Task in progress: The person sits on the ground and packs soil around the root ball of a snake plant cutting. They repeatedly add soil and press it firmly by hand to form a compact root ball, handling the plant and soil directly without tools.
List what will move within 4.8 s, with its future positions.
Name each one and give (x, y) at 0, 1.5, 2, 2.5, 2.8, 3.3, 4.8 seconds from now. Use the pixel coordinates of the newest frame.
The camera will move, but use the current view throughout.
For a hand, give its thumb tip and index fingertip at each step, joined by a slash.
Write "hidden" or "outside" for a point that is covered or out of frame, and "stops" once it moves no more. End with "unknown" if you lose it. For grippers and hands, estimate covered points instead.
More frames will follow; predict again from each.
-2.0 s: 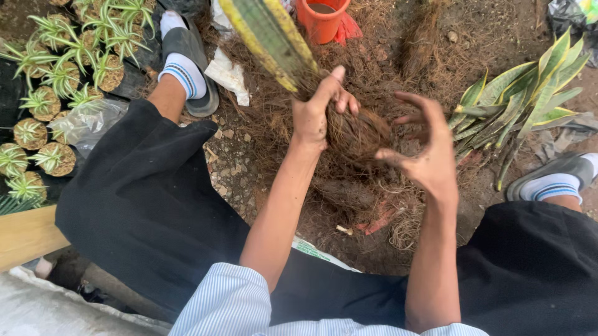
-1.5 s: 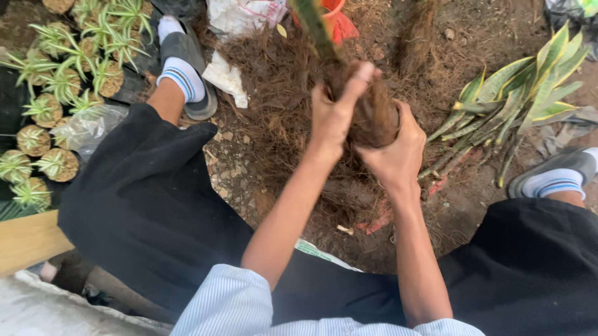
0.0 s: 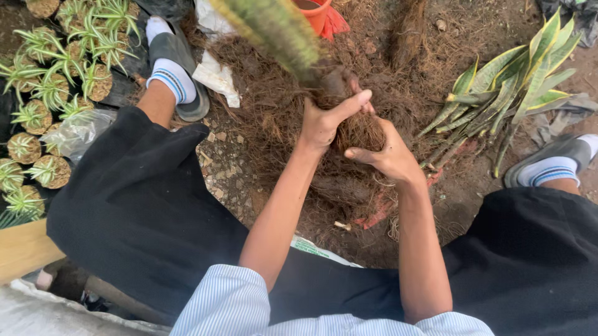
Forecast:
snake plant cutting with fiber-wrapped root ball: (322, 79) (303, 70) (330, 74) (335, 74) (294, 75) (335, 79) (334, 75)
left hand: (364, 99)/(357, 91) (334, 72)/(324, 73) (359, 97)/(356, 89) (368, 89)/(351, 66) (324, 71)/(325, 72) (374, 95)/(371, 81) (365, 93)/(369, 81)
right hand: (344, 154)/(369, 111) (342, 143)/(352, 99) (349, 159)/(393, 111) (347, 132)/(382, 98) (344, 154)/(361, 104) (353, 144)/(363, 120) (351, 137)/(368, 104)

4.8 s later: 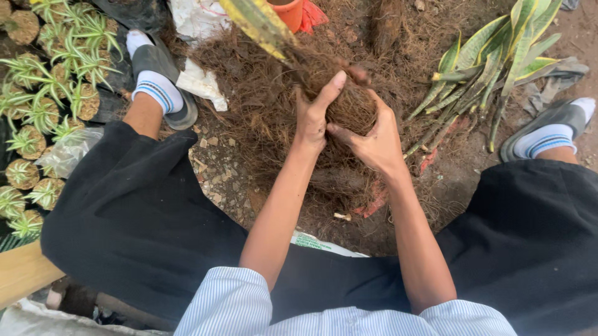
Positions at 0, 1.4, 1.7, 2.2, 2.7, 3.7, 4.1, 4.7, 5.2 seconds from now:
snake plant cutting with fiber-wrapped root ball: (306, 67) (347, 86) (352, 89) (363, 95) (349, 95) (364, 92) (362, 92) (375, 98) (361, 93)
thin fiber string: hidden (425, 181) (439, 171) (450, 142) (425, 132) (389, 124) (397, 137) (373, 135) (386, 107)
left hand: (339, 82)/(342, 69) (370, 96)/(383, 103) (380, 100)/(386, 101) (393, 110)/(386, 103) (389, 108)/(371, 99) (387, 122)/(353, 107) (393, 119)/(366, 109) (370, 106)/(371, 89) (387, 129)/(393, 98)
right hand: (332, 129)/(346, 93) (429, 183)/(438, 174) (457, 166)/(448, 161) (477, 147)/(462, 137) (444, 134)/(433, 143) (402, 133)/(407, 112) (426, 164)/(426, 144) (456, 107)/(453, 84) (448, 92)/(446, 91)

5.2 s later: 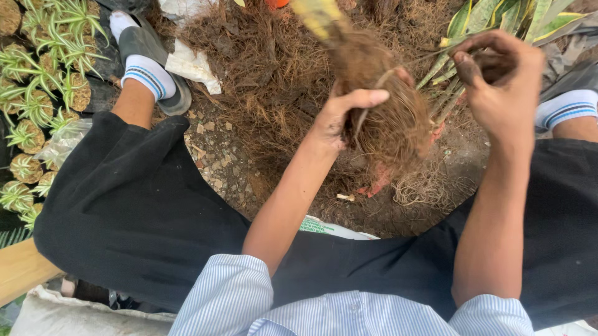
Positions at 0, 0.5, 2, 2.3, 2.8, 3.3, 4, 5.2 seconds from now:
snake plant cutting with fiber-wrapped root ball: (360, 61) (262, 48) (326, 52) (277, 49) (339, 54) (286, 49) (297, 59) (301, 50)
thin fiber string: (388, 75) (313, 84) (368, 89) (345, 91) (382, 101) (346, 85) (351, 95) hidden
left hand: (389, 98)/(395, 65) (298, 45)/(288, 28) (360, 103)/(372, 62) (331, 56)/(307, 31) (372, 100)/(364, 66) (335, 56)/(313, 55) (345, 71)/(338, 58) (336, 54)/(338, 38)
right hand: (456, 52)/(454, 51) (348, 137)/(333, 130) (419, 67)/(403, 75) (337, 135)/(333, 130) (422, 95)/(405, 90) (347, 116)/(337, 101) (371, 106)/(383, 103) (342, 116)/(368, 61)

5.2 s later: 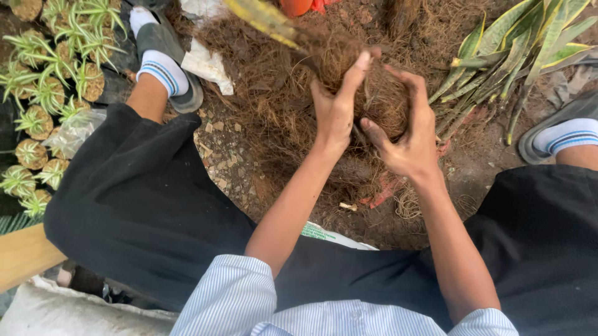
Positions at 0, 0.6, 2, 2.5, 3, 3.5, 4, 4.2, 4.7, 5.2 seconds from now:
snake plant cutting with fiber-wrapped root ball: (329, 58) (319, 60) (334, 68) (336, 68) (324, 66) (328, 68) (317, 71) (335, 67) (314, 79) (363, 43)
left hand: (365, 65)/(365, 50) (362, 79)/(343, 51) (370, 68)/(366, 65) (371, 84)/(367, 81) (371, 72)/(363, 70) (372, 78)/(374, 75) (358, 65)/(358, 69) (371, 75)/(368, 68) (346, 83)/(343, 84) (343, 134)/(324, 110)
right hand: (362, 125)/(393, 74) (418, 112)/(417, 70) (352, 129)/(372, 96) (364, 126)/(380, 102) (356, 122)/(377, 92) (376, 106)/(381, 102) (383, 102)/(384, 93) (399, 93)/(374, 90) (353, 122)/(370, 112) (378, 28)/(402, 36)

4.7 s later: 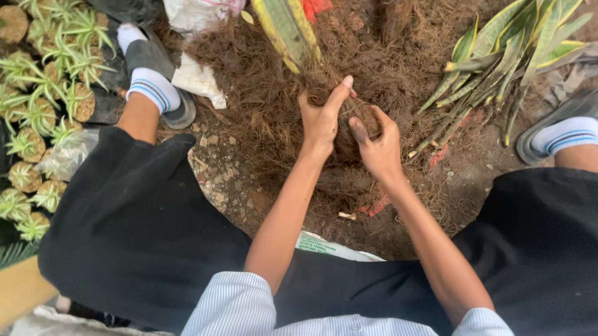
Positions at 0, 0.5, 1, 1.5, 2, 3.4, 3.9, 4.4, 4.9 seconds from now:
snake plant cutting with fiber-wrapped root ball: (316, 79) (365, 43) (307, 14) (353, 15) stops
yellow-edged snake plant leaf cutting: (485, 63) (485, 63) (485, 63) (485, 63) (435, 47) (310, 49) (219, 40) (232, 33) (231, 31)
left hand: (347, 83)/(344, 85) (344, 134)/(325, 111) (315, 164)/(298, 142) (297, 156)/(281, 135) (285, 144)/(269, 129) (285, 85)/(288, 91) (268, 57)/(278, 46) (282, 56)/(295, 51) (286, 55)/(300, 39)
right hand: (354, 123)/(371, 112) (381, 28)/(404, 36) outside/(327, 5) outside (413, 54)/(423, 67) (309, 117)/(322, 118) (356, 114)/(360, 87) (378, 127)/(383, 94) (358, 99)/(389, 94)

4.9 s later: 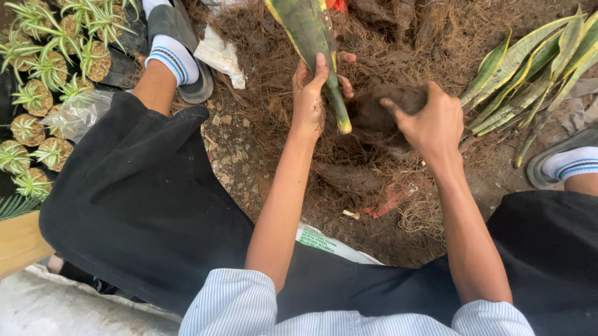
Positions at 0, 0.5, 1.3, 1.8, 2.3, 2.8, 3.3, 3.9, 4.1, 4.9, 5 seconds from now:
yellow-edged snake plant leaf cutting: (308, 33) (314, 35) (315, 36) (368, 22) (294, 28) (346, 24) (299, 42) (231, 32) (270, 9) (315, 17) (322, 16)
clump of dark soil: (391, 110) (387, 103) (369, 119) (404, 104) (371, 103) (399, 105) (373, 107) (372, 114) (364, 121) (379, 121) (382, 116)
left hand: (320, 53)/(333, 36) (336, 60)/(345, 51) (332, 79)/(336, 61) (398, 79)/(378, 66) (365, 72)/(351, 61) (391, 75)/(380, 63) (356, 70)/(351, 84) (366, 64)/(357, 79) (360, 65)/(351, 80) (355, 52)/(360, 87) (379, 63)/(375, 69)
right hand: (385, 104)/(416, 101) (380, 107)/(398, 97) (363, 136)/(369, 94) (384, 111)/(399, 102) (380, 122)/(403, 76) (387, 117)/(403, 96) (380, 112)/(391, 95) (358, 129)/(388, 102) (381, 123)/(387, 89) (363, 140)/(388, 101) (372, 129)/(398, 104)

